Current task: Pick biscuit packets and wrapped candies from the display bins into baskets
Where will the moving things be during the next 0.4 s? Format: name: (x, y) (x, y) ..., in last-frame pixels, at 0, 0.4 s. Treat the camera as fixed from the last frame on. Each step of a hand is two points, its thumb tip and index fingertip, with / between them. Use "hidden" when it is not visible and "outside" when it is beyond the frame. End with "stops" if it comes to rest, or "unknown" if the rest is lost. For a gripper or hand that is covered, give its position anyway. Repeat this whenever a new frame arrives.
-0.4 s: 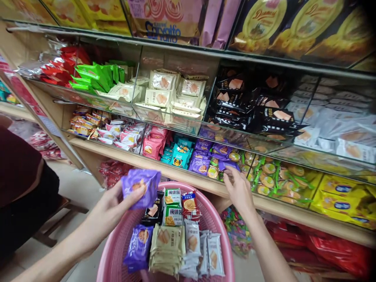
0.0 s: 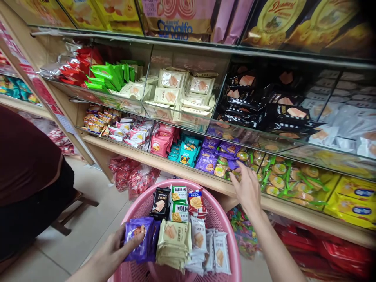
left hand: (142, 234)/(146, 226) (153, 230)/(152, 231)

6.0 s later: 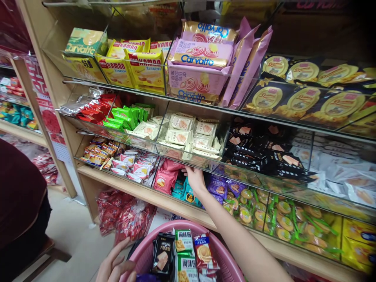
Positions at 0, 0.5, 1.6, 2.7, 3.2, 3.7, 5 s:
single pink biscuit packet: (173, 166) (177, 187) (165, 222) hidden hidden outside outside
bunch of pink biscuit packets: (164, 180) (164, 180) (164, 180) (168, 179) (169, 178) hidden outside
right hand: (185, 163)/(183, 163) (191, 185)/(191, 191) (167, 238)/(165, 214) unknown

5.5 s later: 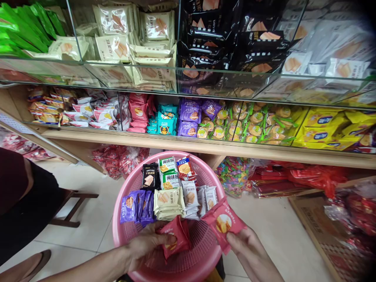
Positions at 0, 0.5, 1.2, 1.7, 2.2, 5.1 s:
single pink biscuit packet: (223, 223) (182, 243) (176, 249) (176, 244) (171, 247) hidden
bunch of pink biscuit packets: (175, 237) (166, 240) (164, 238) (166, 235) (169, 232) hidden
left hand: (176, 239)/(179, 223) (171, 252)/(177, 226) (177, 233)/(181, 221) unknown
right hand: (229, 231)/(220, 218) (186, 255)/(177, 237) (183, 263)/(170, 241) (179, 245)/(175, 242) (173, 239)/(177, 248) unknown

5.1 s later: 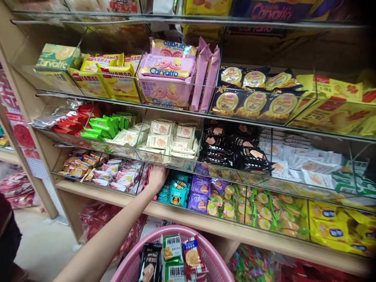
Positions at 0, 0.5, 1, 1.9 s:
pink biscuit packet: (156, 174) (164, 176) (196, 248) (169, 215)
left hand: (168, 168)/(166, 164) (173, 176)/(176, 170) (183, 261)/(201, 240) (164, 223)/(177, 196)

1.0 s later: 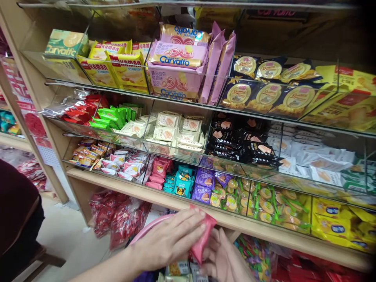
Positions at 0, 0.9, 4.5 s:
pink biscuit packet: (202, 233) (175, 203) hidden
left hand: (189, 244)/(207, 226) (170, 210)/(183, 186) (164, 182)/(169, 169)

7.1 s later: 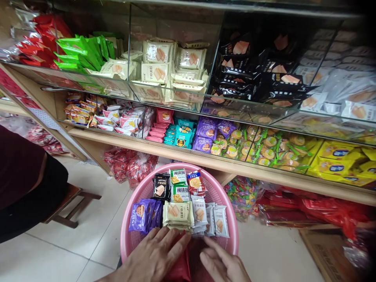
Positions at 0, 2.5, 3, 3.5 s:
single pink biscuit packet: (179, 265) hidden (177, 254) (185, 258)
bunch of pink biscuit packets: (178, 271) hidden (177, 261) (186, 266)

